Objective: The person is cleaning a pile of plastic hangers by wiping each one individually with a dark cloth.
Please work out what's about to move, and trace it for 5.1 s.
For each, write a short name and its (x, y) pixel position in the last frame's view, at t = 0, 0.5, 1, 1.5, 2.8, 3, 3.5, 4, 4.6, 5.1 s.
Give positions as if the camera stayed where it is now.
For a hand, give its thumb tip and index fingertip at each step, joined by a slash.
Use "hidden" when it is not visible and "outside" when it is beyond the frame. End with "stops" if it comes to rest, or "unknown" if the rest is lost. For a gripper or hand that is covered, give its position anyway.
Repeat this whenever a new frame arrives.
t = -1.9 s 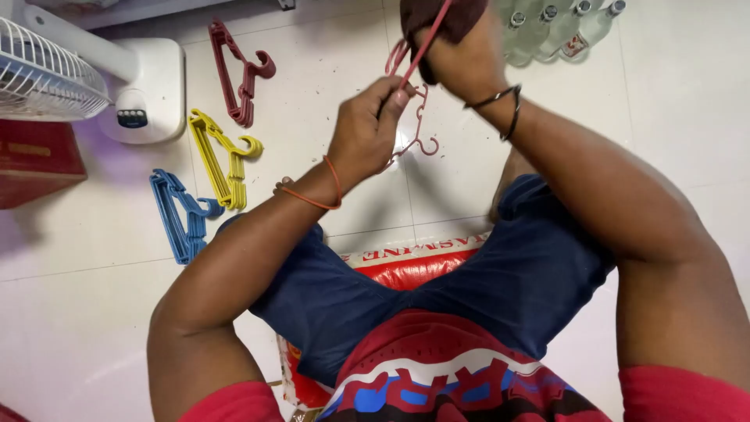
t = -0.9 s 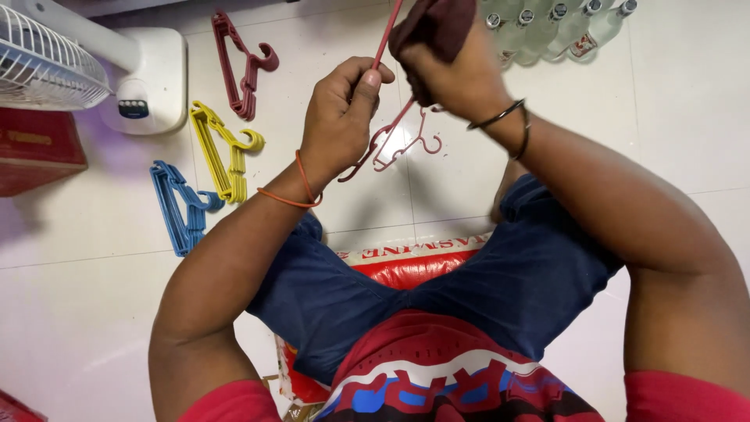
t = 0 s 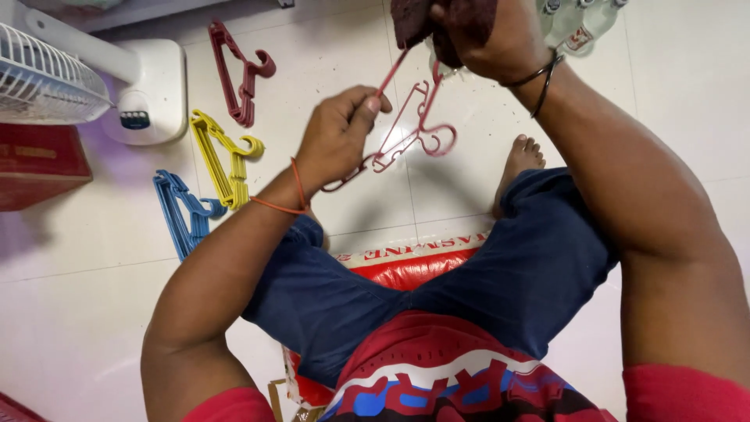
pink plastic hanger: (408, 94) (407, 90) (402, 92) (417, 78) (398, 98) (412, 87) (407, 69) (389, 53) (310, 89) (253, 79)
dark maroon cloth: (445, 23) (433, 21) (416, 22) outside (426, 20) outside (468, 18) (480, 22) (342, 237) (317, 153)
left hand: (374, 102)/(388, 113) (372, 102)/(384, 115) (380, 94)/(389, 110) (383, 100)/(398, 112) (372, 98)/(387, 115) (377, 105)/(392, 121) (353, 79)/(362, 90) (352, 42)/(338, 27) (209, 9)/(267, 3) (223, 79)/(212, 64)
right hand: (438, 7)/(460, 16) (423, 31)/outside (425, 11)/outside outside (413, 44)/outside outside outside/(422, 25) (466, 35)/outside (338, 222)/(312, 226) (319, 173)/(306, 119)

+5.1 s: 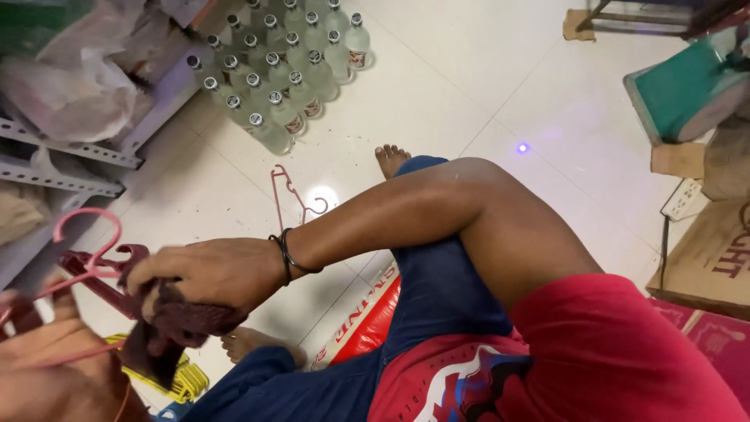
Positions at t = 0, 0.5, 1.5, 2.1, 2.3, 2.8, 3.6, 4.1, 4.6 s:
pink plastic hanger: (82, 299) (96, 237) (198, 168) (184, 147) (157, 160) (198, 185) (223, 179) (209, 182) (163, 216)
dark maroon cloth: (178, 322) (199, 194) (201, 92) (184, 176) (188, 248) (197, 266) (226, 150) hidden hidden
left hand: (63, 309)/(43, 306) (1, 307)/(12, 276) (211, 240)/(230, 216) (225, 239)/(238, 233) (226, 249)/(232, 247) (244, 255)/(243, 235) (233, 255)/(252, 237) (225, 254)/(246, 235) (134, 274)/(198, 236)
right hand: (196, 333)/(143, 306) (211, 211)/(192, 184) (203, 77)/(175, 55) (169, 225)/(163, 185) (198, 280)/(190, 237) (191, 262)/(170, 261) (219, 165)/(201, 167) (183, 210)/(193, 206) (289, 115)/(280, 107)

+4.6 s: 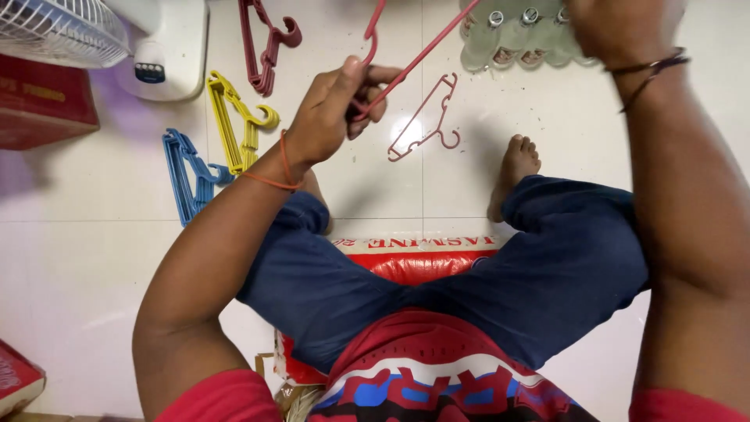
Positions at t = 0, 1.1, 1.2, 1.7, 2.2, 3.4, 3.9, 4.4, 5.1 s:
pink plastic hanger: (410, 29) (458, 121) (456, 129) (448, 138) (418, 200) hidden hidden hidden hidden
dark maroon cloth: hidden (523, 110) (521, 109) (479, 128) (451, 138) (524, 126) (506, 113) (502, 97) (520, 93)
left hand: (356, 59)/(403, 74) (378, 176)/(389, 169) (385, 182)/(397, 165) (434, 199)/(443, 191) (427, 196)/(438, 183) unknown
right hand: (549, 33)/(549, 19) (510, 91)/(506, 71) (506, 88)/(505, 71) (455, 133)/(449, 121) (417, 122)/(419, 122) (517, 122)/(517, 107) (491, 116)/(486, 99) (487, 102)/(479, 89) (503, 101)/(497, 87)

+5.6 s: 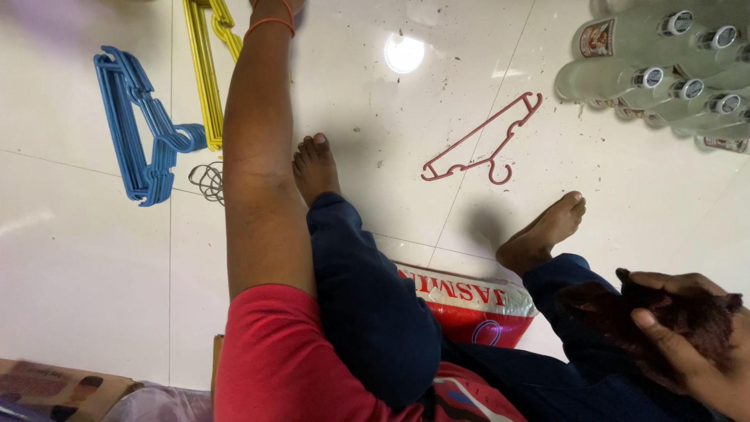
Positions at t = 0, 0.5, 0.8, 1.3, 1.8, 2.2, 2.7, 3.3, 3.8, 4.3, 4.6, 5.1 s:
pink plastic hanger: (486, 142) (486, 142) (486, 142) (488, 143) (456, 111) (733, 184) (624, 211) (563, 214) (585, 223) (549, 242) (518, 336) (595, 200)
dark maroon cloth: (668, 326) (665, 322) (666, 329) (685, 338) (745, 341) (666, 193) (644, 220) (512, 251) (621, 235) outside (709, 317) outside
right hand: (642, 315)/(634, 277) (642, 313)/(635, 275) (641, 322)/(634, 283) (653, 336)/(652, 290) (729, 327)/(734, 289) (652, 213)/(695, 183) (631, 212)/(653, 222) (492, 269)/(521, 238) (591, 250)/(607, 218) (721, 270)/outside (687, 308)/(682, 287) (716, 227)/(698, 210)

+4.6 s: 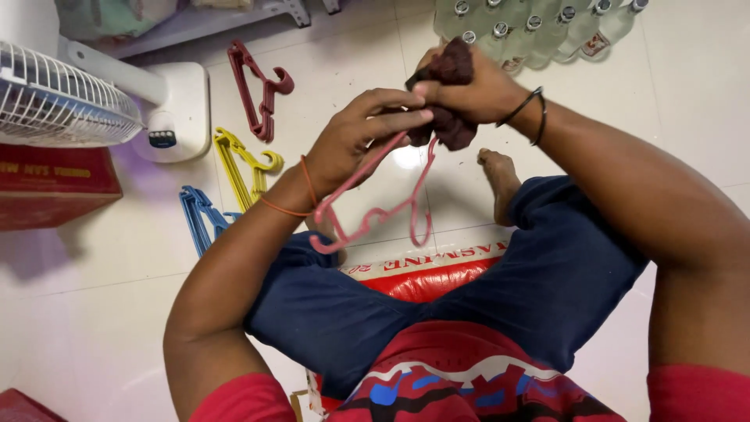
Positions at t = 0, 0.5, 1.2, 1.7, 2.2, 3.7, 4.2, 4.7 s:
pink plastic hanger: (389, 182) (381, 86) (391, 113) (392, 113) (395, 114) (399, 119) (399, 110) (388, 83)
dark maroon cloth: (445, 91) (511, 32) (451, 74) (446, 72) (426, 92) (420, 105) (428, 81) (452, 38)
left hand: (405, 133)/(426, 117) (350, 98)/(344, 97) (349, 120)/(351, 108) (348, 118)/(348, 104) (356, 117)/(355, 104) (361, 120)/(357, 110) (352, 116)/(354, 104) (344, 104)/(350, 98)
right hand: (414, 89)/(421, 86) (436, 57)/(441, 60) (419, 90)/(432, 85) (424, 86)/(437, 85) (437, 108)/(410, 94) (430, 116)/(408, 95) (420, 94)/(411, 75) (432, 32)/(436, 17)

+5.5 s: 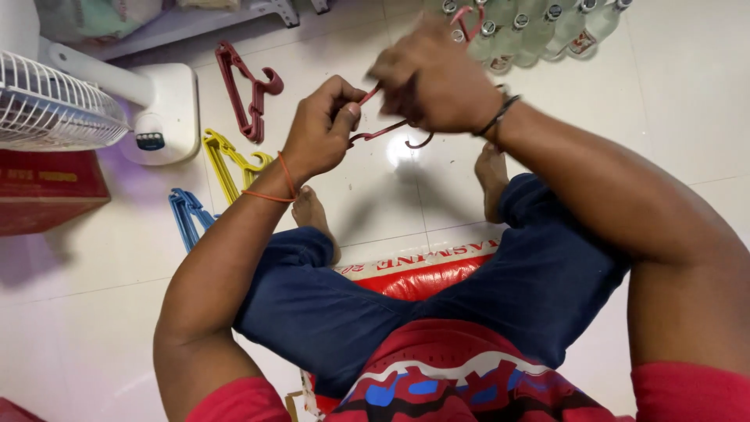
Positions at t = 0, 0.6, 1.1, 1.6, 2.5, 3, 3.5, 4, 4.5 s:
pink plastic hanger: (396, 103) (396, 107) (388, 100) (385, 101) (391, 89) (396, 99) (403, 108) (389, 118) (394, 124)
dark maroon cloth: (404, 96) (376, 104) (475, 10) (416, 76) (462, 34) (404, 90) (379, 116) (450, 33) (392, 95)
left hand: (354, 107)/(358, 108) (354, 109)/(352, 100) (342, 111)/(346, 109) (340, 110)/(344, 107) (343, 106)/(346, 101) (347, 105)/(353, 96) (355, 107)/(358, 105) (359, 122)/(356, 118) (360, 118)/(360, 118)
right hand: (378, 98)/(392, 86) (374, 119)/(379, 93) outside (408, 99)/(410, 73) outside (380, 112)/(374, 110) (378, 121)/(374, 108) (436, 2)/(449, 22) (373, 99)/(383, 60)

